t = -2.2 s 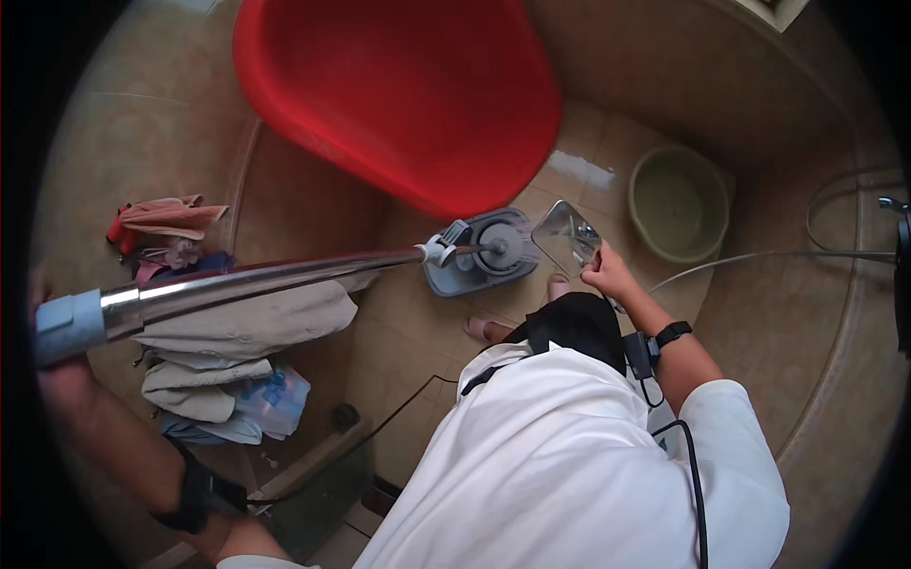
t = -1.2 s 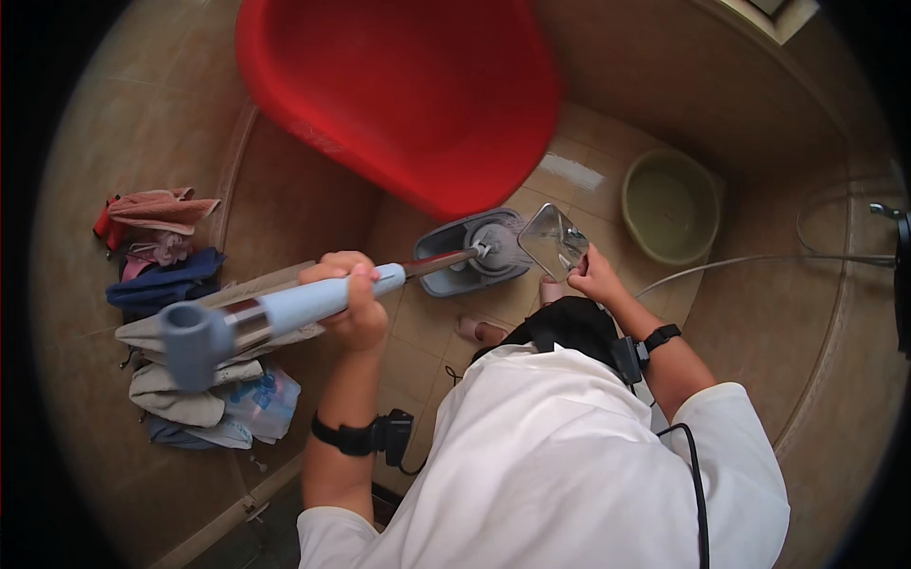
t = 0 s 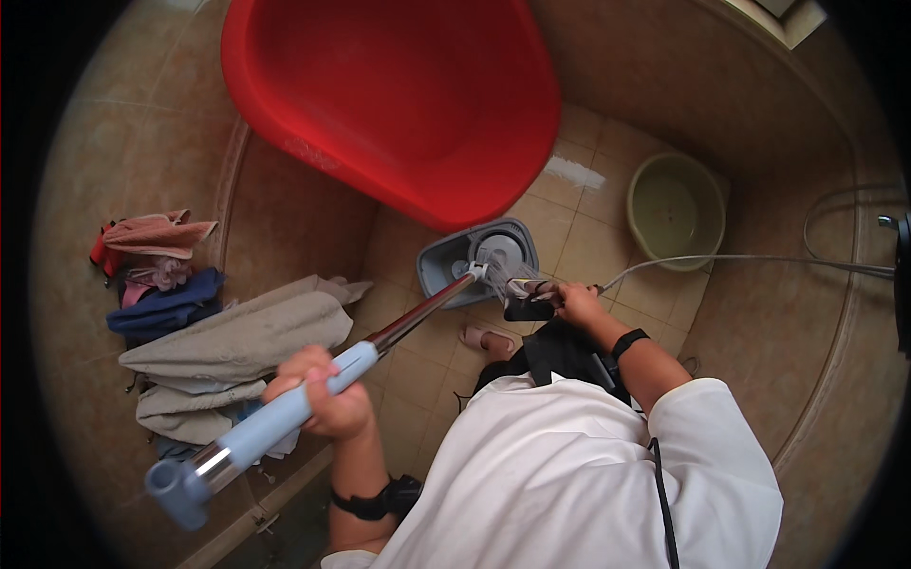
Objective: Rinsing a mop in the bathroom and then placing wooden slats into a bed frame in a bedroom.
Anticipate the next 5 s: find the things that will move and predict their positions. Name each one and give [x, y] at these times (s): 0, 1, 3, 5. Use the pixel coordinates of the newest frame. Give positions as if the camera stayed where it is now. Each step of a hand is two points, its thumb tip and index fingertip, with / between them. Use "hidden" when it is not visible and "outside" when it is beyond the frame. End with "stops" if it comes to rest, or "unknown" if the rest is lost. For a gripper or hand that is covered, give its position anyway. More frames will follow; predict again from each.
spin mop with steel pole and blue handle: [413, 316] hidden hidden [459, 265]

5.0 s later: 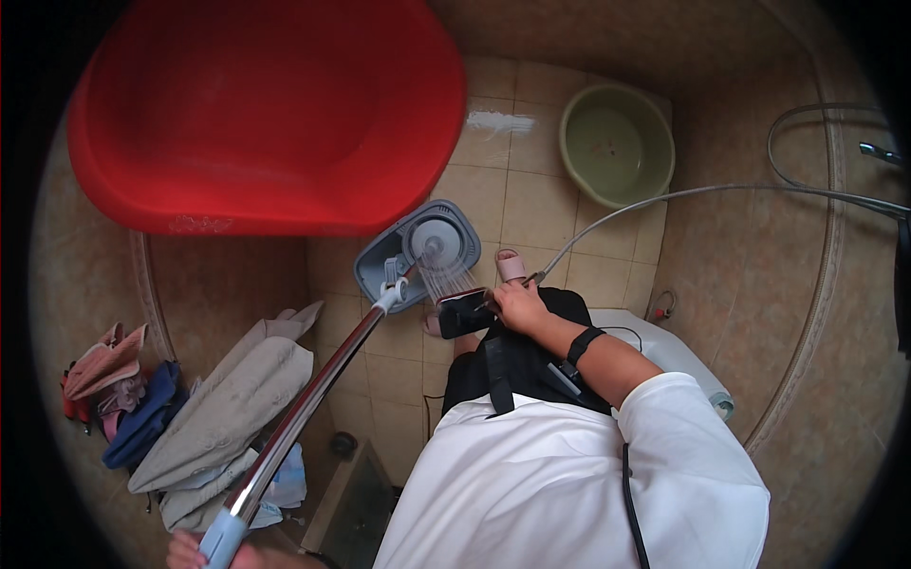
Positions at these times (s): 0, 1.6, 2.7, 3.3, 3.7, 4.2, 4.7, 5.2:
spin mop with steel pole and blue handle: [363, 329] [323, 414] hidden [286, 451] [281, 426] [314, 374] [298, 363] [343, 368]
square chrome shower head: [467, 312] [471, 304] [479, 296] [474, 299] [473, 299] [510, 268] [731, 226] [856, 142]
right hand: [495, 306]/[497, 298] [501, 299]/[503, 288] [519, 294]/[513, 289] [508, 298]/[507, 293] [505, 296]/[498, 286] [540, 281]/[538, 267] [703, 261]/[716, 259] [829, 156]/[846, 165]

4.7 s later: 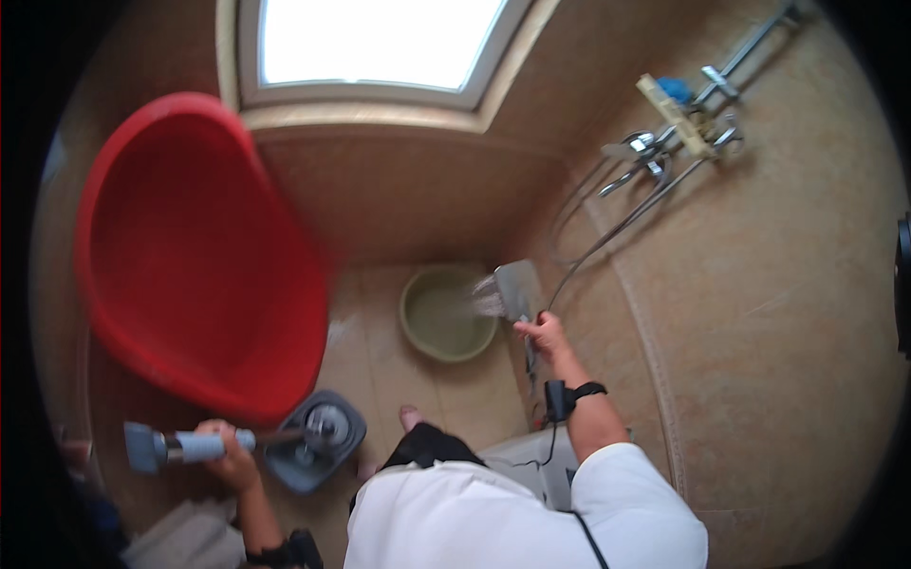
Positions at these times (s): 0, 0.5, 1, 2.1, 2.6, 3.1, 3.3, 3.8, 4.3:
spin mop with steel pole and blue handle: [263, 440] [300, 427] [349, 397] hidden hidden [365, 399] [276, 448] [300, 414] [325, 374]
square chrome shower head: [520, 293] [587, 185] [584, 130] [774, 91] [765, 104] [763, 116] [753, 111] hidden hidden
left hand: [222, 426]/[223, 431] [236, 427]/[237, 430] [257, 436]/[259, 442] [232, 417]/[233, 424] unknown
right hand: [517, 325]/[529, 322] [575, 211]/[593, 205] [582, 156]/[596, 150] [754, 97]/[762, 105] [749, 109]/[754, 118] [745, 122]/[753, 132] [742, 130]/[744, 138] [555, 326]/[552, 311] [324, 413]/[310, 398]

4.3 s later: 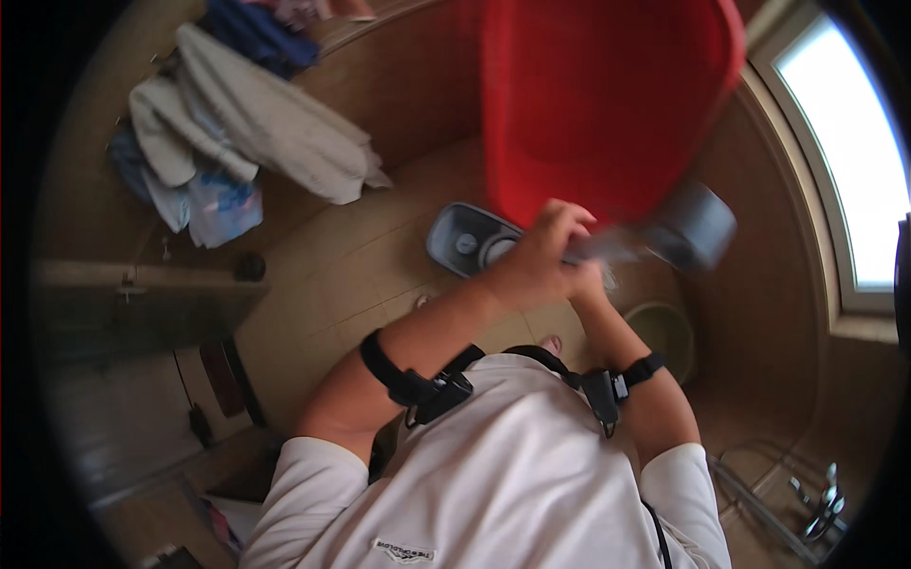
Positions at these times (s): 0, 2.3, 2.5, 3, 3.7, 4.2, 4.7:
spin mop with steel pole and blue handle: [605, 246] hidden [128, 323] [104, 360] [112, 397] [105, 409] [99, 403]
left hand: [590, 270]/[590, 222] [255, 393]/[257, 390] [206, 366]/[207, 359] [228, 399]/[232, 402] [215, 446]/[219, 449] [192, 435]/[197, 437] [170, 417]/[174, 417]

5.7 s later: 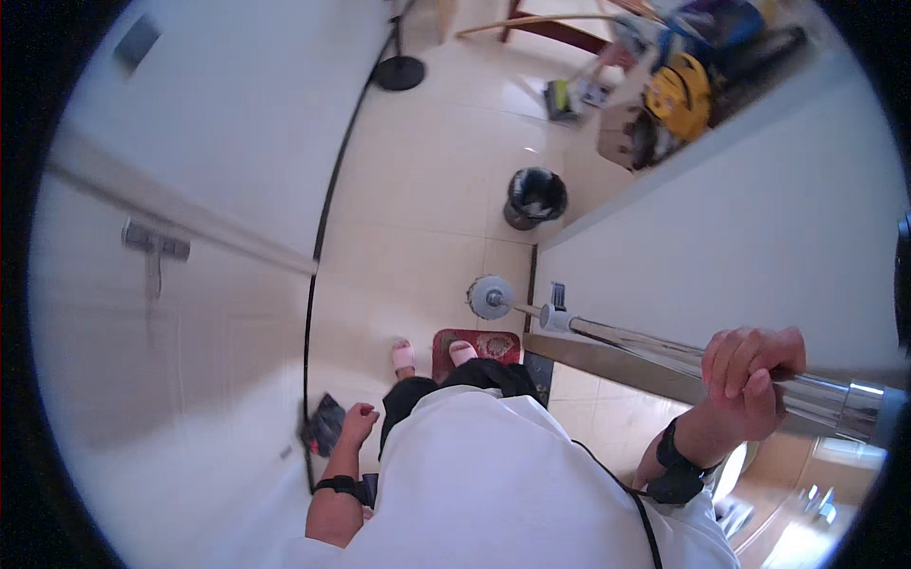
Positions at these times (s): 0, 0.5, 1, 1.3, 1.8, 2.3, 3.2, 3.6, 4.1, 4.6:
spin mop with steel pole and blue handle: [576, 324] [592, 385] [584, 417] [574, 412] [601, 407] [604, 374] [605, 306] [618, 310] [623, 284] [599, 319]
left hand: [375, 414]/[370, 409] [325, 292]/[324, 290] [391, 296]/[392, 293] [411, 322]/[412, 320] [422, 370]/[422, 369] [425, 435]/[424, 434] [499, 443]/[498, 440] [494, 441]/[492, 438] [499, 444]/[498, 440] [460, 467]/[458, 464]
right hand: [768, 377]/[767, 364] [756, 499]/[758, 494] [659, 443]/[653, 451] [616, 419]/[613, 426] [622, 401]/[620, 407] [613, 371]/[615, 376] [595, 345]/[603, 343] [617, 328]/[625, 325] [614, 318]/[627, 314] [611, 323]/[627, 315]

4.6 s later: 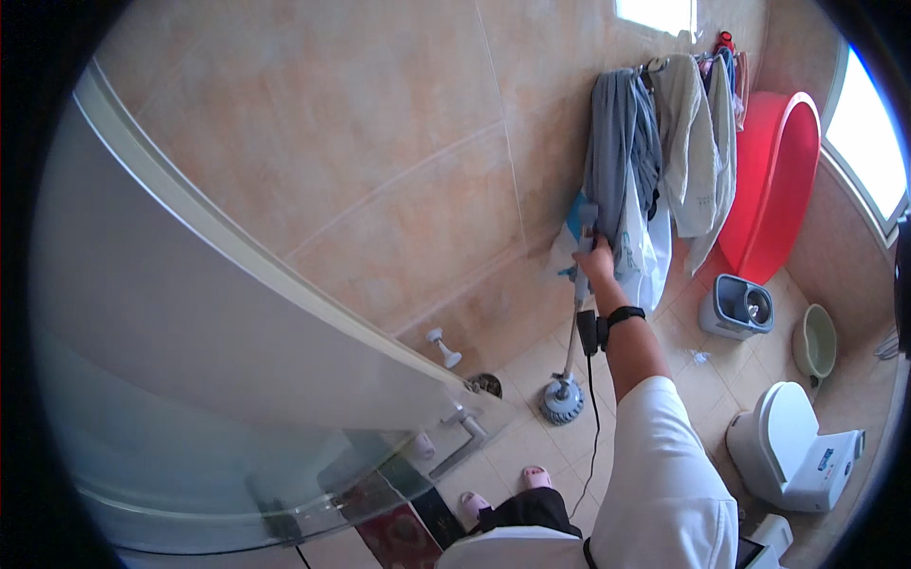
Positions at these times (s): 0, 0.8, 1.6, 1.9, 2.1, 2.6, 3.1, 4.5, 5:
spin mop with steel pole and blue handle: [581, 292] [547, 402] [547, 402] [547, 402] [547, 402] [547, 402] [547, 402] hidden hidden
left hand: [429, 546]/[427, 544] outside outside outside outside outside outside [267, 557]/[270, 557] [245, 537]/[247, 537]
right hand: [579, 254]/[598, 236] [553, 521]/[552, 515] outside/[404, 562] [354, 560]/[359, 553] [341, 562]/[346, 554] outside outside/[337, 568] [300, 511]/[308, 511] [304, 480]/[312, 478]

